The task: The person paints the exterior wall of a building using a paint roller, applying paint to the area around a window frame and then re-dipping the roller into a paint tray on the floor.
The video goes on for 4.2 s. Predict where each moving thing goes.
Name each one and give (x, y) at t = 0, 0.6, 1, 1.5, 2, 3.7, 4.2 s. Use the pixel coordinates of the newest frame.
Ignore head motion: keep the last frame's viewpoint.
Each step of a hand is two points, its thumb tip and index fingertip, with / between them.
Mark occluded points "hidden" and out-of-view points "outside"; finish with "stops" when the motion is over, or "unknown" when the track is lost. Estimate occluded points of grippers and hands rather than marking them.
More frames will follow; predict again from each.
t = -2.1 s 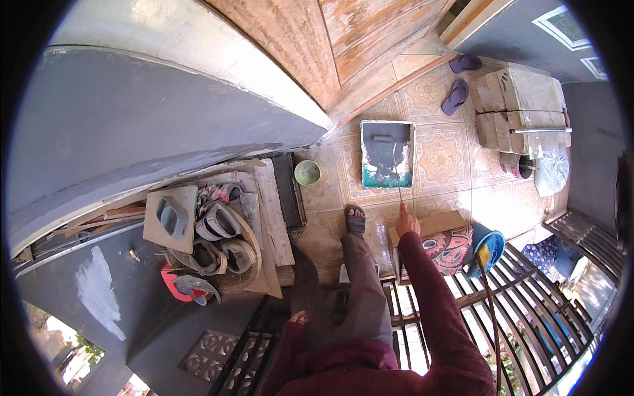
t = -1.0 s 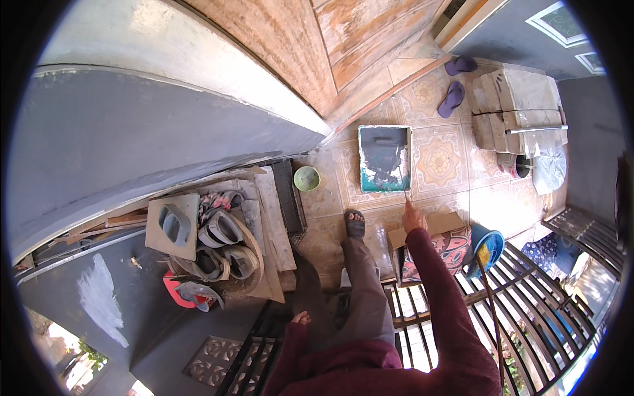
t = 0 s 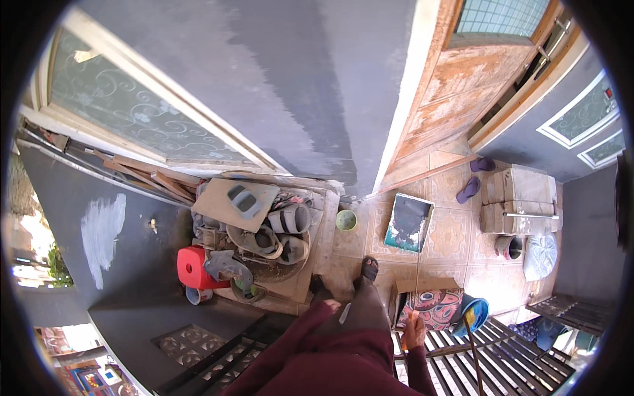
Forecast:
long-handled paint roller: (418, 269) (356, 234) (319, 196) (284, 162) (281, 145) (307, 105) (303, 78)
left hand: (336, 309)/(339, 304) (372, 291)/(382, 292) (311, 282)/(322, 278) (263, 248)/(272, 245) (260, 228)/(270, 225) (257, 277)/(263, 274) (271, 279)/(276, 275)
right hand: (409, 319)/(409, 320) (383, 349)/(388, 336) (336, 319)/(335, 312) (284, 293)/(288, 290) (275, 277)/(279, 277) (276, 237)/(280, 240) (268, 227)/(276, 227)

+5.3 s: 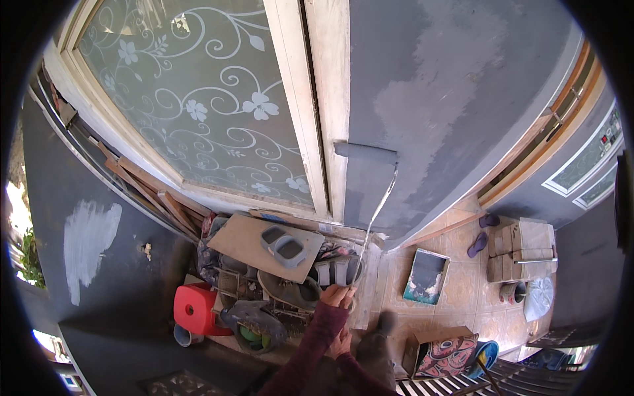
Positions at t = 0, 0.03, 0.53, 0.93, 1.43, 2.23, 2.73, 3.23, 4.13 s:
long-handled paint roller: (371, 225) (370, 226) (367, 242) (365, 251) (388, 231) (403, 156) (430, 83) outside (411, 178)
left hand: (350, 293)/(353, 288) (350, 295)/(353, 289) (349, 302)/(351, 298) (352, 311)/(352, 309) (374, 301)/(377, 298) (382, 256)/(388, 251) (407, 207)/(418, 195) (496, 70)/(490, 71) (398, 270)/(398, 265)
right hand: (337, 326)/(334, 326) (337, 327)/(334, 328) (336, 333)/(334, 334) (339, 343)/(336, 345) (359, 333)/(356, 335) (358, 300)/(358, 299) (364, 278)/(365, 280) (407, 238)/(393, 237) (370, 307)/(368, 312)

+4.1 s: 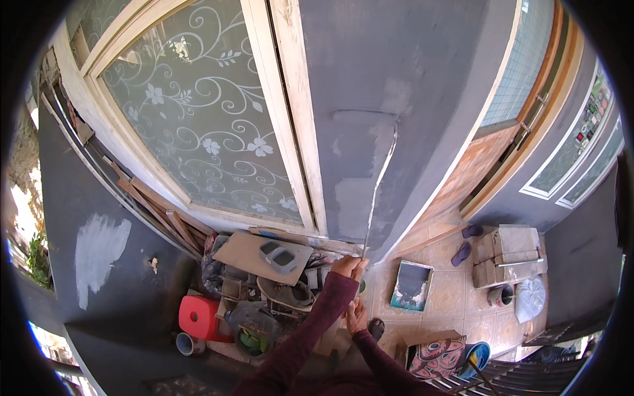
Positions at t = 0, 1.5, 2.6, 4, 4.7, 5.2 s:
long-handled paint roller: (374, 196) (362, 202) (372, 201) (390, 192) (380, 231) (396, 213)
left hand: (363, 264)/(364, 261) (345, 265)/(345, 261) (359, 267)/(357, 265) (379, 258)/(377, 256) (370, 287)/(366, 286) (383, 278)/(381, 276)
right hand: (348, 300)/(348, 306) (335, 295)/(333, 298) (347, 301)/(345, 307) (361, 295)/(356, 298) (357, 317)/(354, 325) (368, 312)/(362, 315)

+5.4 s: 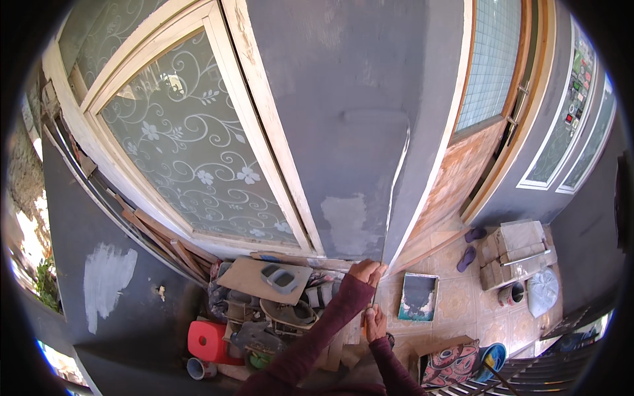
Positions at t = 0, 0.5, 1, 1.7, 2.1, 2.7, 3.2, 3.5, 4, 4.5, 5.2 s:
long-handled paint roller: (390, 201) (400, 151) (411, 115) (407, 93) (455, 88) (461, 91) (433, 112) (397, 122) (397, 67) (402, 154) (384, 127)
left hand: (381, 269)/(381, 268) (390, 237)/(394, 231) (405, 209)/(411, 200) (410, 180)/(414, 172) (443, 190)/(446, 182) (453, 182)/(451, 177) (426, 222)/(433, 211) (397, 218)/(403, 210) (399, 151)/(404, 150) (395, 240)/(396, 234) (381, 220)/(387, 209)
right hand: (369, 309)/(366, 310) (375, 289)/(371, 289) (388, 275)/(383, 276) (390, 263)/(384, 265) (417, 273)/(406, 272) (421, 265)/(415, 270) (407, 290)/(400, 293) (384, 290)/(377, 293) (379, 255)/(369, 261) (382, 296)/(378, 299) (367, 284)/(366, 285)

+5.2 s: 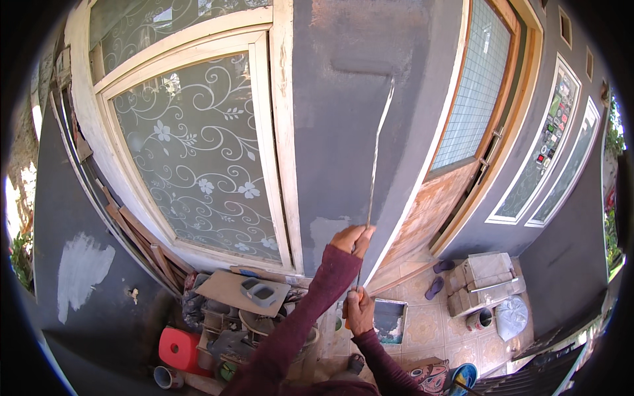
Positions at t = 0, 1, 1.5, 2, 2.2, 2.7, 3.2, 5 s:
long-handled paint roller: (374, 163) (349, 118) (356, 109) (342, 131) (337, 170) (330, 208) (329, 180) (328, 125)
left hand: (367, 236)/(372, 228) (344, 179)/(349, 177) (351, 164)/(356, 164) (334, 194)/(339, 191) (327, 237)/(330, 230) (319, 273)/(324, 266) (315, 245)/(319, 239) (323, 183)/(327, 181)
right hand: (350, 291)/(348, 294) (329, 255)/(324, 257) (339, 243)/(333, 252) (321, 262)/(319, 265) (317, 288)/(318, 293) (312, 313)/(313, 316) (305, 291)/(306, 296) (309, 256)/(306, 261)

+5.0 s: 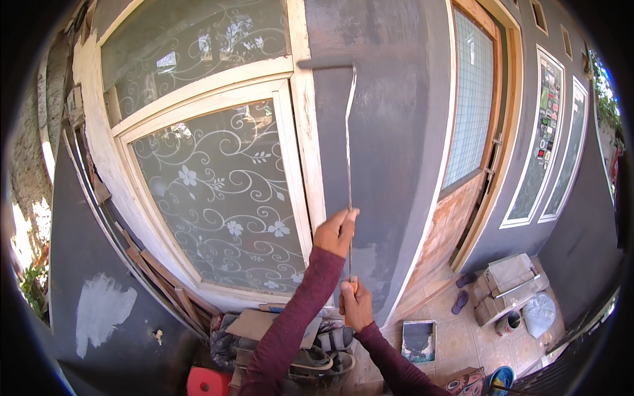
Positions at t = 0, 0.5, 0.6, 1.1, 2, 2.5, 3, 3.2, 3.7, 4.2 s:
long-handled paint roller: (349, 163) (384, 161) (387, 147) (385, 105) (374, 116) (369, 191) (368, 256) (370, 267) (386, 256) (378, 304)
left hand: (352, 215)/(355, 213) (385, 215)/(387, 214) (389, 197)/(390, 199) (392, 135)/(393, 141) (380, 156)/(382, 156) (374, 241)/(378, 236) (370, 306)/(371, 302) (372, 317)/(373, 312) (384, 300)/(385, 298) (380, 339)/(375, 343)
right hand: (345, 282)/(342, 288) (378, 283)/(368, 292) (381, 271)/(371, 283) (387, 220)/(379, 241) (374, 241)/(367, 250) (365, 300)/(362, 306) (364, 345)/(361, 352) (368, 353)/(365, 362) (376, 341)/(372, 351) (376, 372)/(371, 384)

